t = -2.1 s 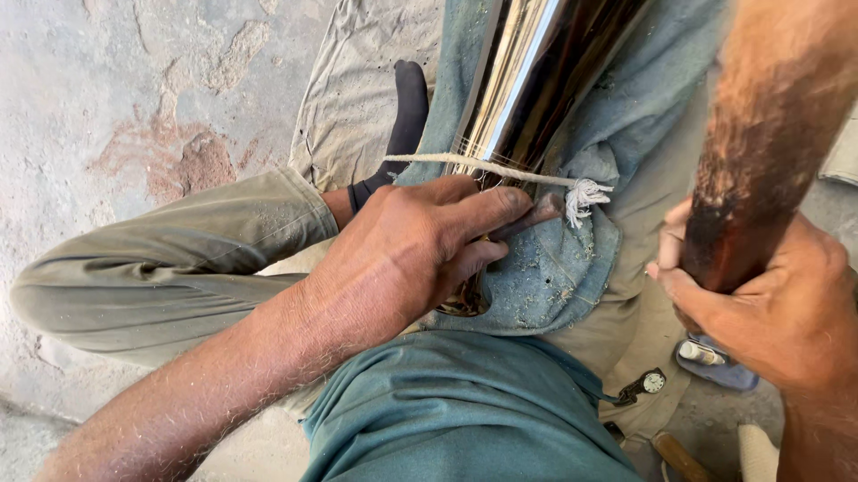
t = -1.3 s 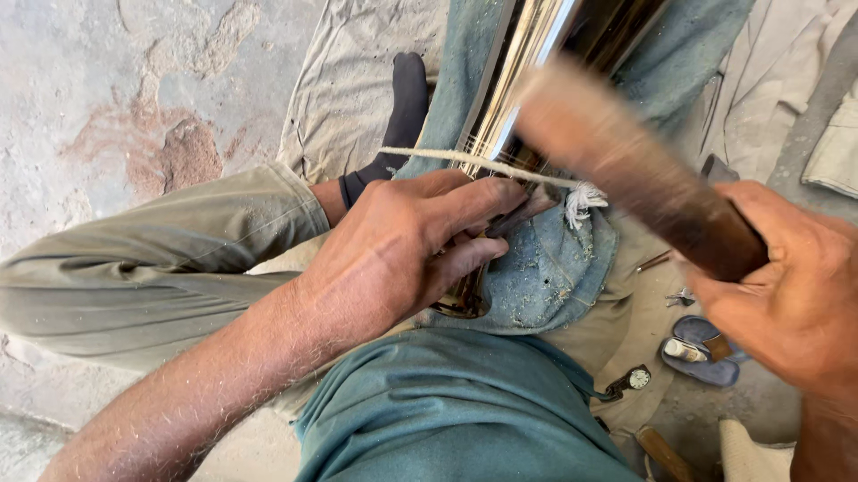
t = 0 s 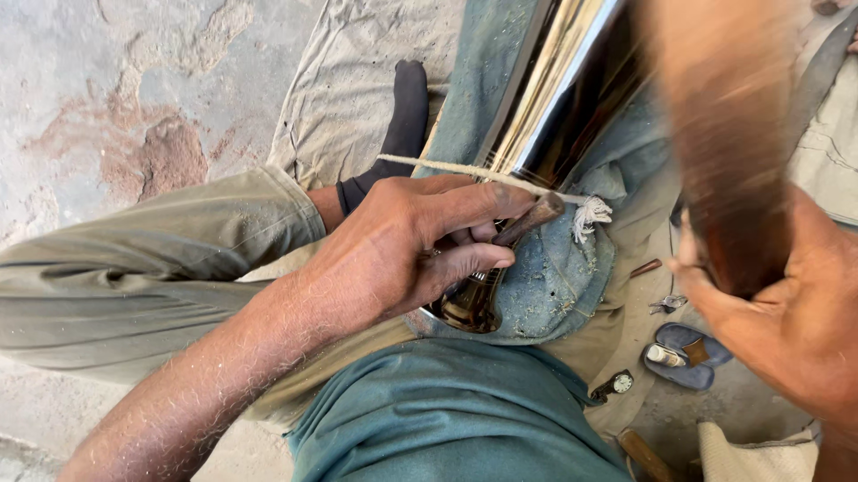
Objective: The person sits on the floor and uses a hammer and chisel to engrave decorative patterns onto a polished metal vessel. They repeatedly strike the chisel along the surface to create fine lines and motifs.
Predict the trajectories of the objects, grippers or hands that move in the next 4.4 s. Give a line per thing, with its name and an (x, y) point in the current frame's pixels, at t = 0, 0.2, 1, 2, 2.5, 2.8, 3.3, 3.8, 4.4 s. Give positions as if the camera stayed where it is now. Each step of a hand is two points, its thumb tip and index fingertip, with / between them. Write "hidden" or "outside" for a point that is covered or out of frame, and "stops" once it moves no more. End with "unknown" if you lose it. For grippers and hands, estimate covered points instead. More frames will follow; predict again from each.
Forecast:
wooden mallet stick: (727, 141) (781, 139) (750, 121) (699, 116) (604, 148) (833, 123) (748, 289) (656, 228) (631, 193)
small steel chisel: (527, 221) (531, 221) (532, 221) (528, 220) (523, 220) (513, 212) (564, 225) (554, 217) (533, 208)
left hand: (507, 269)/(529, 199) (511, 271)/(532, 202) (509, 275)/(528, 209) (511, 273)/(540, 206) (505, 271)/(528, 213) (495, 261)/(522, 209) (539, 266)/(564, 214) (509, 243)/(554, 200) (500, 235)/(537, 189)
right hand: (689, 256)/(695, 214) (701, 252)/(700, 212) (696, 246)/(709, 190) (679, 235)/(684, 186) (680, 238)/(674, 195) (714, 218)/(728, 194) (565, 278)/(621, 244) (648, 306)/(669, 277) (639, 279)/(661, 240)

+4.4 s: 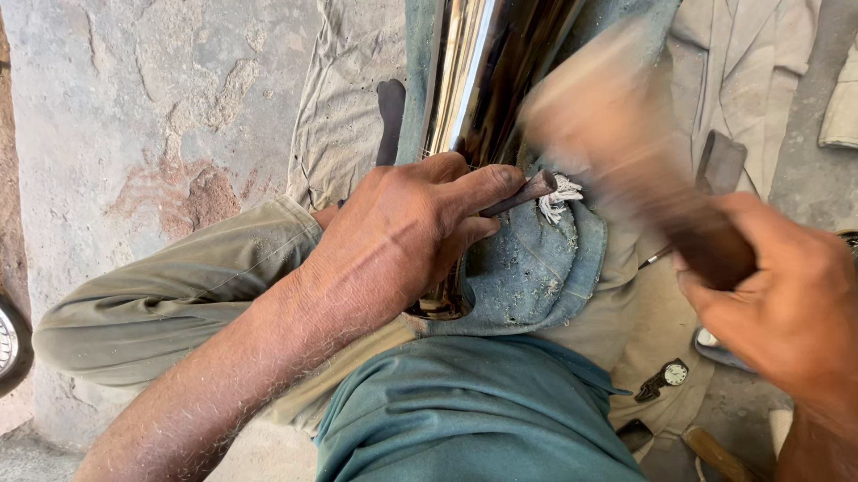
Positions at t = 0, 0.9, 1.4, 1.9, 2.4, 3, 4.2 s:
wooden mallet stick: (637, 167) (723, 114) (617, 176) (728, 91) (606, 145) (625, 147) (645, 101)
small steel chisel: (517, 197) (513, 198) (503, 201) (515, 189) (510, 197) (505, 194) (512, 177)
left hand: (489, 229)/(518, 177) (491, 235)/(514, 178) (494, 233)/(507, 179) (502, 233)/(515, 167) stops
right hand: (662, 256)/(679, 211) (649, 241)/(672, 187) (682, 245)/(690, 204) (692, 217)/(709, 176) (691, 212)/(688, 165) (721, 211)/(713, 157) (726, 193)/(712, 135)

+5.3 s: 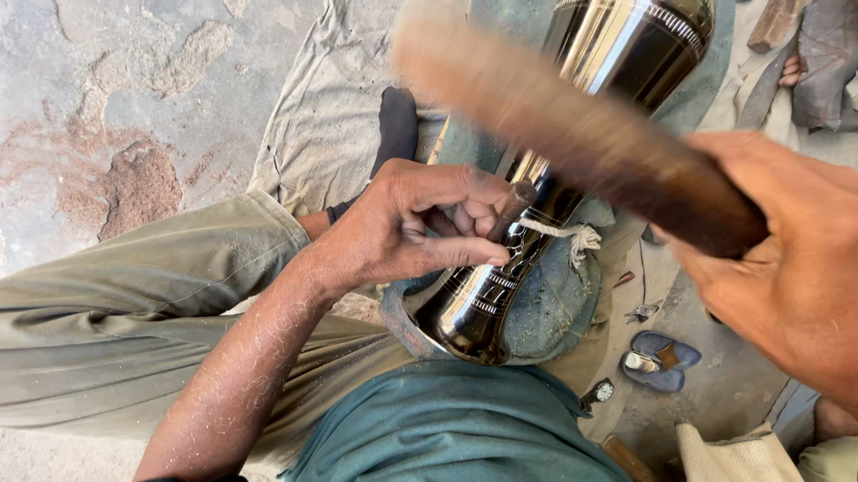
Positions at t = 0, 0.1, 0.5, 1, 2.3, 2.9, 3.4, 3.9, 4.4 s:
wooden mallet stick: (579, 131) (640, 120) (648, 112) (715, 83) outside (711, 313) (662, 291) (576, 275) (609, 249)
small steel chisel: (509, 213) (511, 208) (501, 211) (458, 203) (388, 157) (529, 269) (530, 278) (516, 272) (525, 272)
polished metal vase: (556, 187) (556, 187) (556, 187) (556, 187) (504, 183) (553, 183) stops
left hand: (500, 264)/(517, 203) (500, 261)/(507, 213) (489, 258)/(493, 222) (460, 254)/(459, 208) (413, 169)/(397, 161) (511, 307)/(531, 266) (496, 302)/(533, 268) (486, 302)/(515, 258) (495, 302)/(529, 255)
right hand: (674, 239)/(676, 176) (671, 236)/(672, 186) (644, 221)/(632, 152) (589, 196)/(605, 138) outside (620, 316)/(653, 288) (569, 353)/(588, 332) (591, 342)/(599, 312) (606, 332)/(613, 306)

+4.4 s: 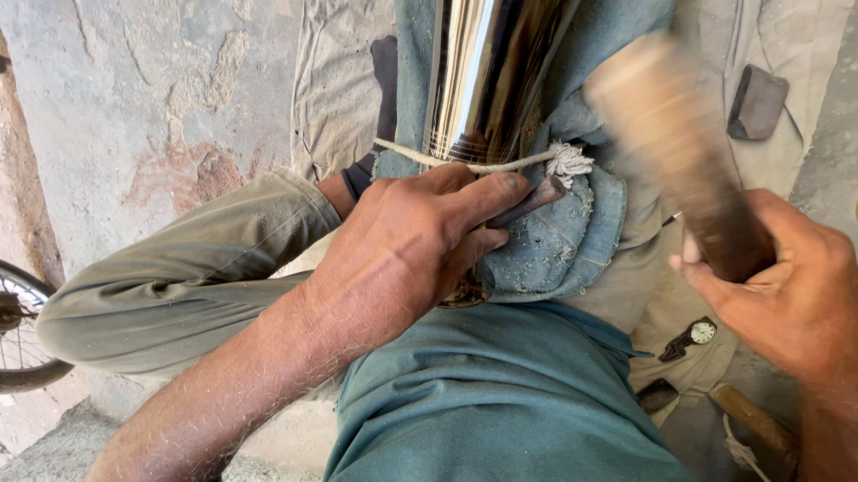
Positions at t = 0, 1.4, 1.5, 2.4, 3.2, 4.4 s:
wooden mallet stick: (684, 161) (689, 137) (770, 114) (660, 146) (652, 144) (655, 137)
left hand: (501, 240)/(530, 184) (501, 247)/(523, 189) (498, 247)/(515, 190) (508, 248)/(521, 182) (512, 250)/(519, 175) (517, 247)/(526, 171)
right hand: (690, 263)/(696, 231) (677, 244)/(692, 192) (695, 246)/(702, 202) (715, 225)/(725, 178) (753, 218)/(766, 154) (748, 196)/(734, 135)

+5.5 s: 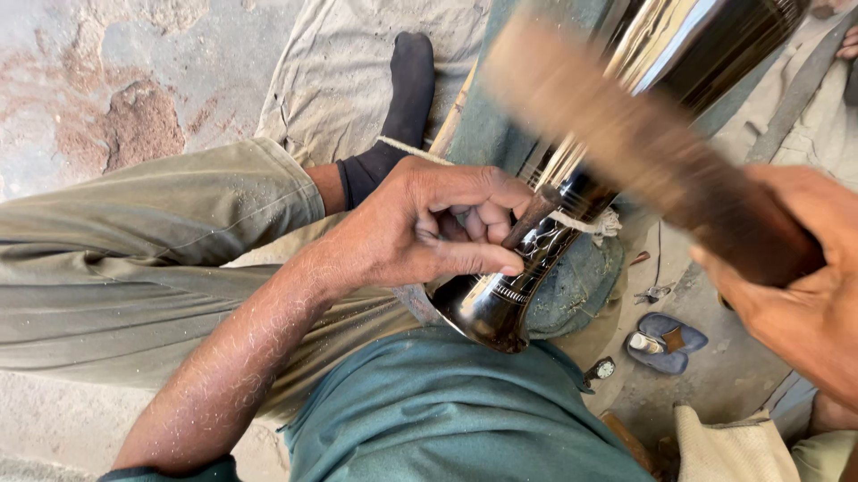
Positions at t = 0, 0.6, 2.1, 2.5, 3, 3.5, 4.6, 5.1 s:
wooden mallet stick: (650, 154) (630, 172) (793, 249) (734, 257) (607, 207) (702, 197) (579, 213) (716, 186)
small steel chisel: (530, 218) (524, 215) (568, 211) (562, 219) (516, 204) (523, 209) (521, 224) (533, 220)
left hand: (511, 272)/(531, 215) (509, 266)/(532, 207) (539, 266)/(563, 209) (522, 251)/(556, 200) (479, 238)/(508, 192) (497, 239)/(530, 187) (504, 251)/(531, 197) (512, 255)/(537, 200)
right hand: (700, 248)/(719, 203) (708, 260)/(710, 205) (642, 263)/(705, 231) (630, 291)/(660, 283) (616, 282)/(628, 241) (599, 270)/(624, 232) (603, 275)/(626, 238) (619, 272)/(641, 236)

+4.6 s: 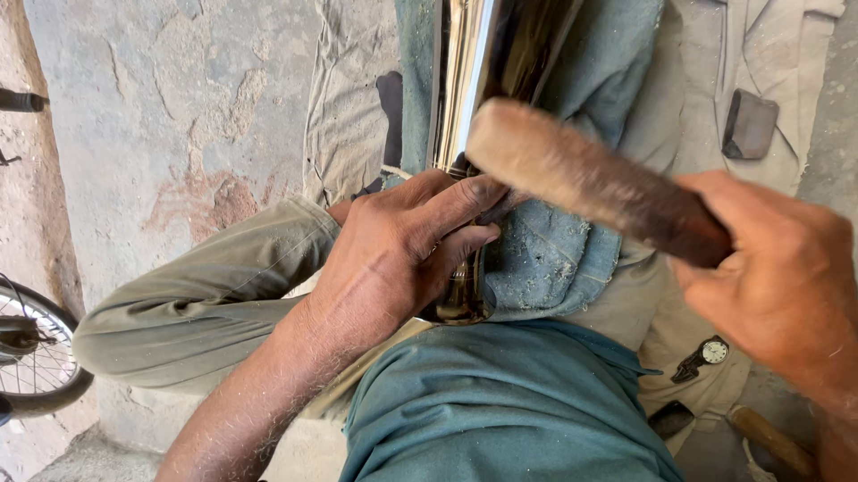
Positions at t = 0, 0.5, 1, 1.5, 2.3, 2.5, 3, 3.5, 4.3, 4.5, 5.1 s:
wooden mallet stick: (601, 182) (745, 105) (604, 178) (666, 101) (658, 101) (720, 77) (711, 88) (591, 129) (586, 140) (595, 139) (608, 136)
small steel chisel: (499, 209) (506, 202) (493, 213) (511, 199) (518, 198) (518, 201) (519, 197) (509, 200) stops
left hand: (492, 238)/(500, 181) (497, 240)/(502, 183) (498, 243)/(506, 174) (501, 244)/(517, 177) (512, 246)/(522, 191) (512, 248)/(518, 191) (518, 247)/(518, 188) (504, 248)/(506, 189) (503, 243)/(505, 187) stops
right hand: (649, 242)/(663, 194) (658, 233)/(674, 187) (693, 232)/(702, 188) (721, 223)/(720, 163) (732, 210)/(738, 150) (717, 194)/(729, 126) (737, 190)/(702, 124) (737, 187)/(720, 136) (710, 177)/(670, 123) (701, 169)/(669, 114) (724, 164)/(681, 114)

